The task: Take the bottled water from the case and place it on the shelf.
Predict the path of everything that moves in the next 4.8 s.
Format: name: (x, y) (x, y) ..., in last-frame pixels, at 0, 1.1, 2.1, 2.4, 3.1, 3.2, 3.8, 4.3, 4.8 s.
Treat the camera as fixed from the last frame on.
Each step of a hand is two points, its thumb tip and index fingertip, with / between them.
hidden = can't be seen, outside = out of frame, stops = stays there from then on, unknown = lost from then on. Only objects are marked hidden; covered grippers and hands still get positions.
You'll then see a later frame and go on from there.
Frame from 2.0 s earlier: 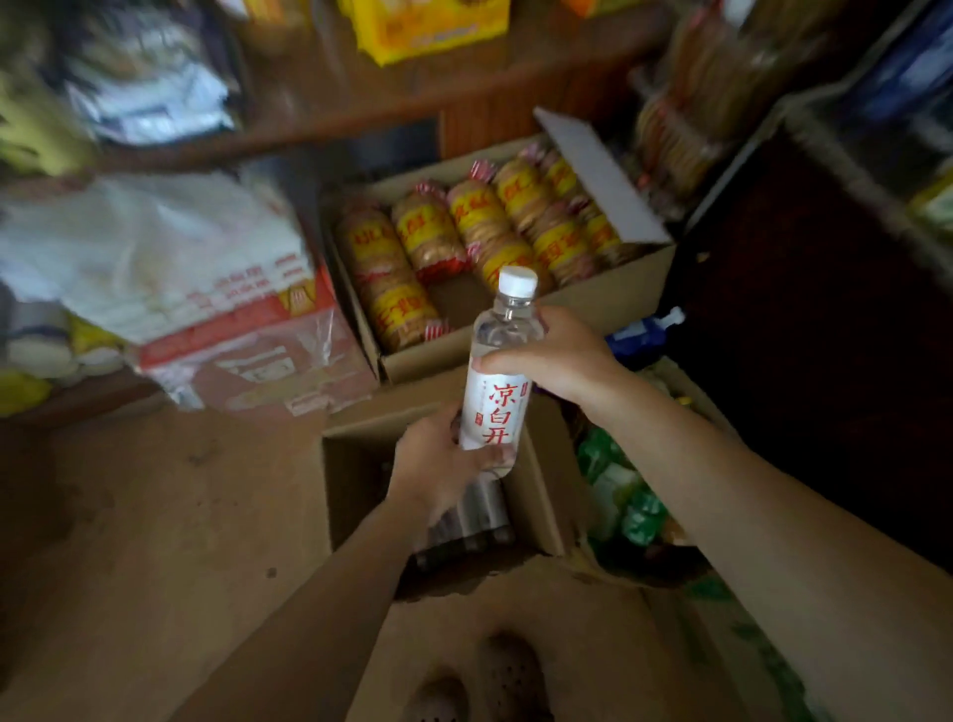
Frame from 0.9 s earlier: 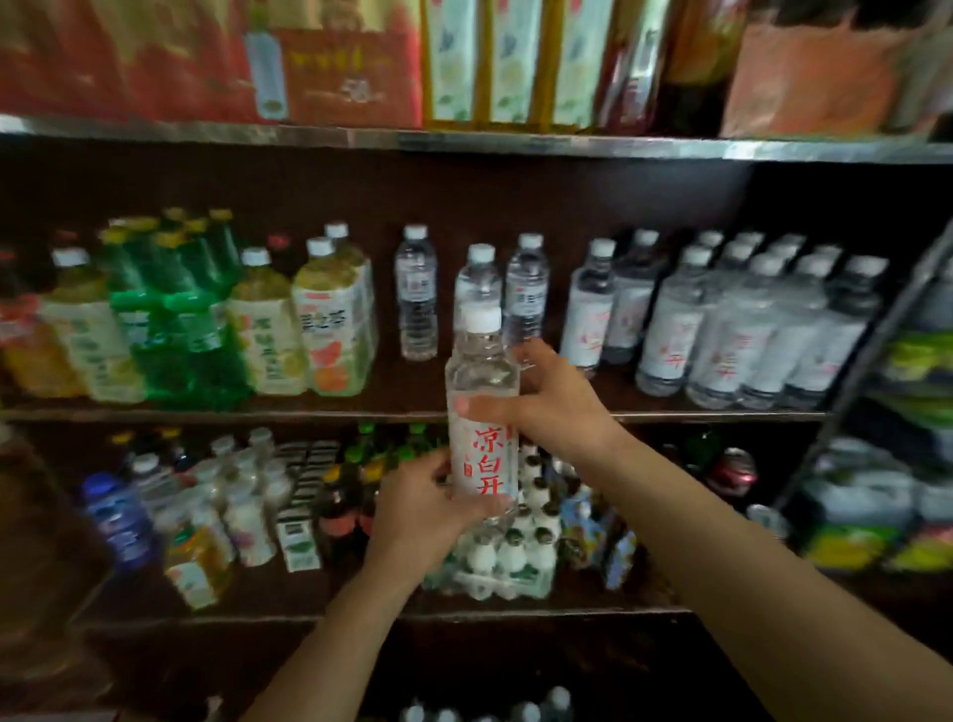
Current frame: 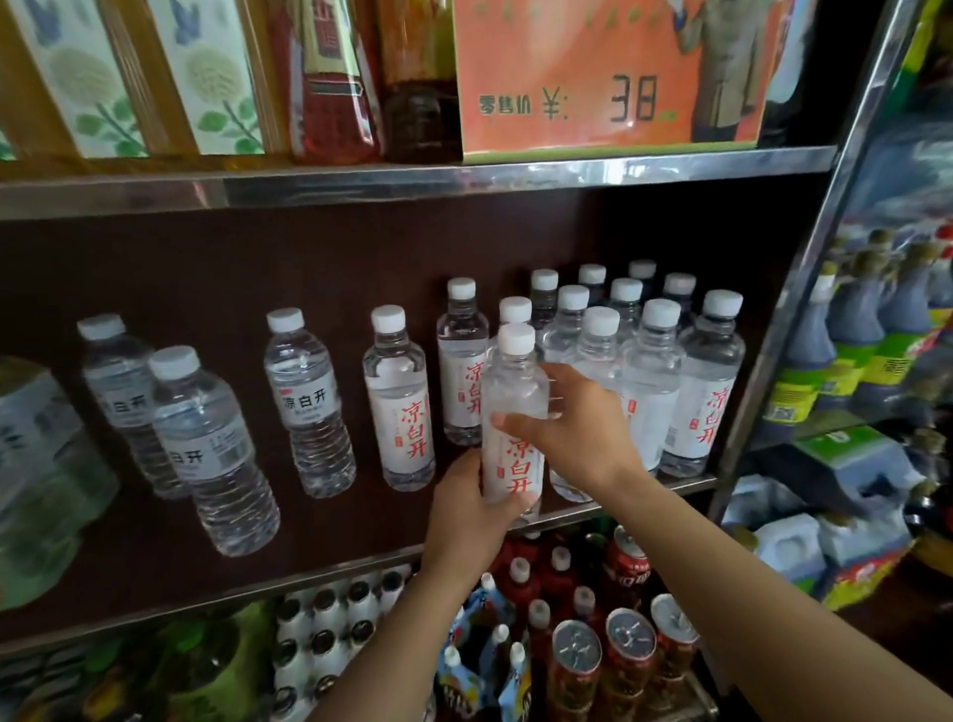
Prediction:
left hand: (534, 497)/(517, 453) (493, 431)/(477, 419) unknown
right hand: (494, 416)/(525, 369) (512, 403)/(549, 323) unknown

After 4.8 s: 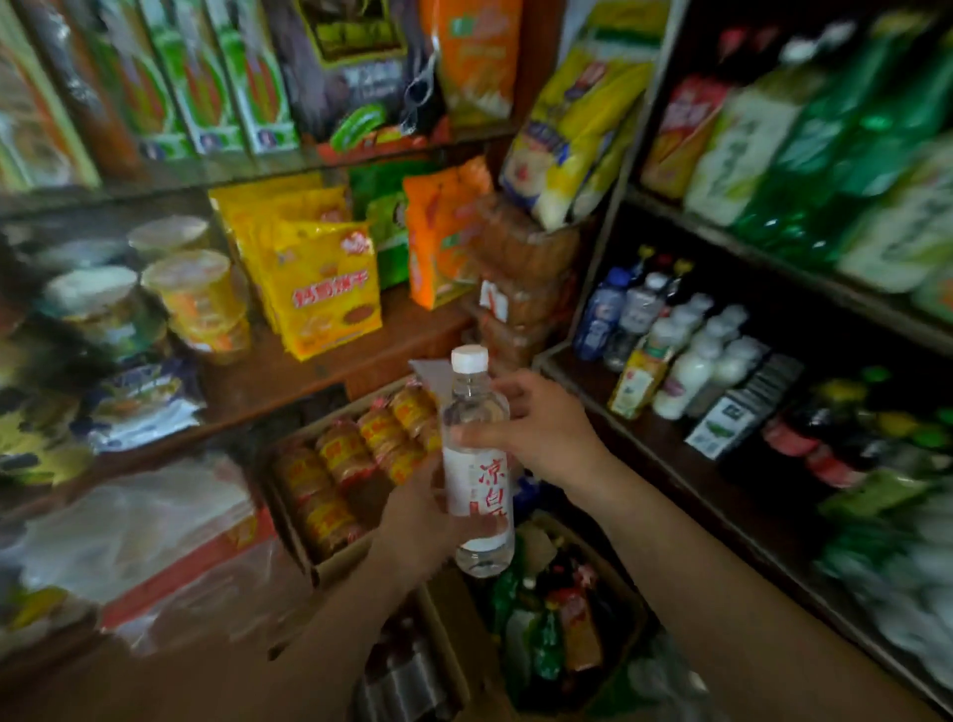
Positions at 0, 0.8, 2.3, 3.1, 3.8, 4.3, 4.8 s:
water bottle with red-lettered white label: (478, 469) hidden outside outside stops
left hand: (510, 519)/(474, 455) outside outside outside (628, 370)/(624, 375) (292, 607)/(288, 600) (375, 688)/(369, 683)

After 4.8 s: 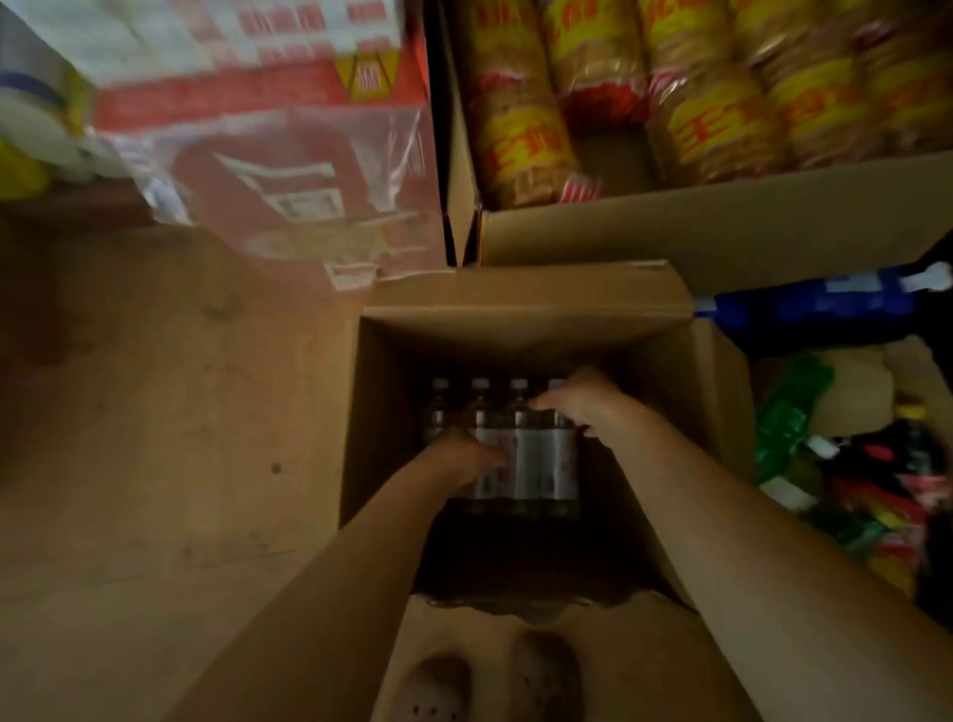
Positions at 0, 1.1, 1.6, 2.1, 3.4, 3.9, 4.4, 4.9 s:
left hand: (511, 462)/(500, 445) (556, 479)/(544, 478) (552, 512)/(515, 476) outside unknown
right hand: (529, 405)/(550, 387) (538, 421)/(568, 386) (536, 432)/(559, 391) unknown

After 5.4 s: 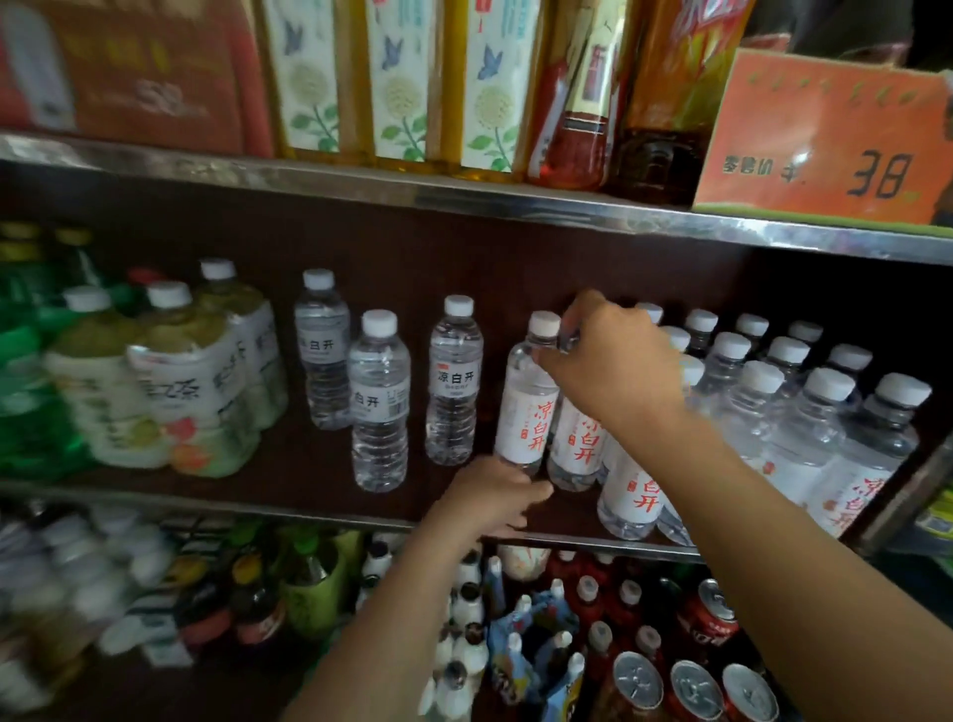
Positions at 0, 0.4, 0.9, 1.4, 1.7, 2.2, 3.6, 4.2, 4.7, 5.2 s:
water bottle with red-lettered white label: outside outside outside outside outside outside hidden (630, 456) (622, 445) (615, 445)
left hand: (551, 482)/(540, 495) outside unknown
right hand: (537, 345)/(565, 327) outside unknown

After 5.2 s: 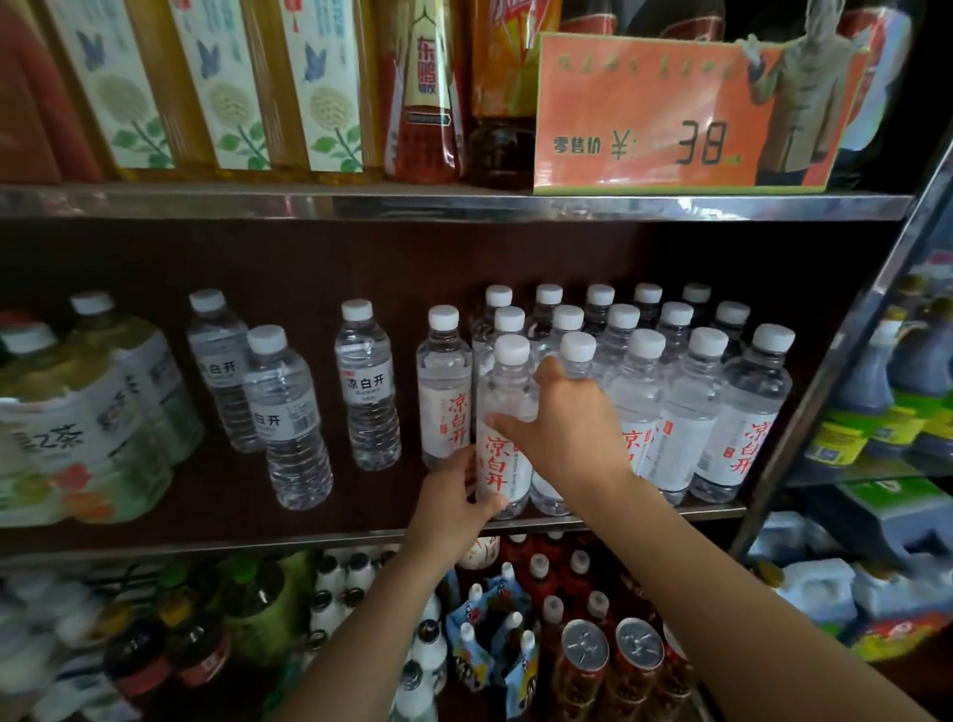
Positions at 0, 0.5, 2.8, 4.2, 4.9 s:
water bottle with red-lettered white label: hidden hidden outside hidden (194, 495)
left hand: (507, 501)/(495, 450) (207, 572)/(200, 535) outside unknown
right hand: (489, 405)/(540, 363) (114, 529)/(153, 501) outside unknown

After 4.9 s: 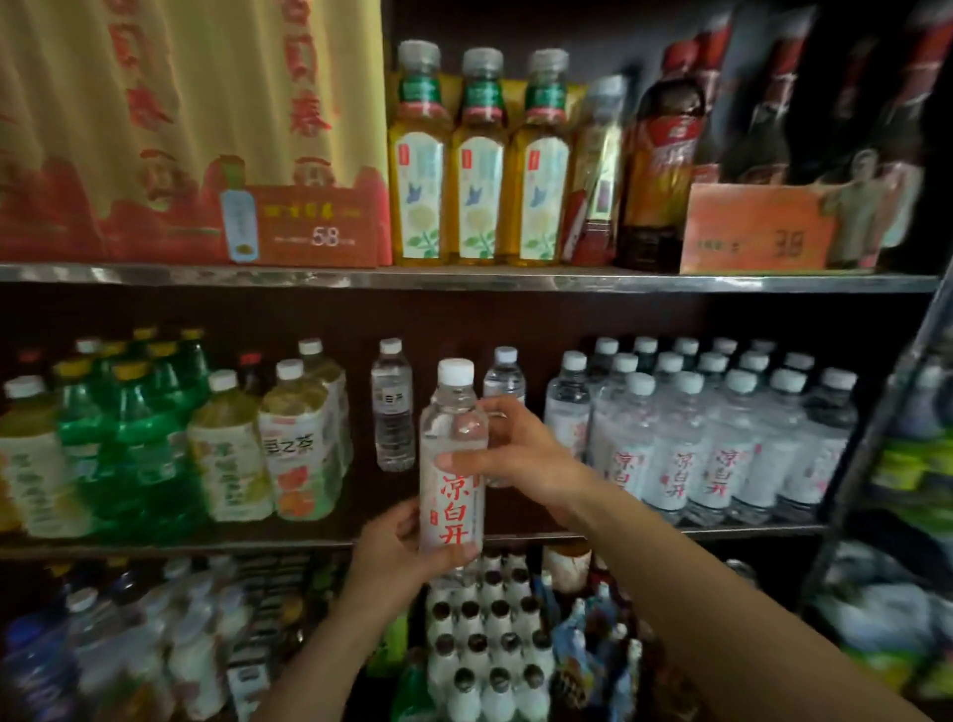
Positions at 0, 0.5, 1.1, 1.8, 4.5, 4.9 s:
water bottle with red-lettered white label: (453, 473) (557, 459) (566, 430) (570, 420) hidden hidden
left hand: (477, 554)/(452, 506) (570, 516)/(552, 481) (568, 468)/(562, 465) (557, 478)/(534, 463) outside outside
right hand: (443, 465)/(465, 416) (549, 448)/(562, 417) (548, 447)/(589, 388) (540, 440)/(565, 412) outside unknown

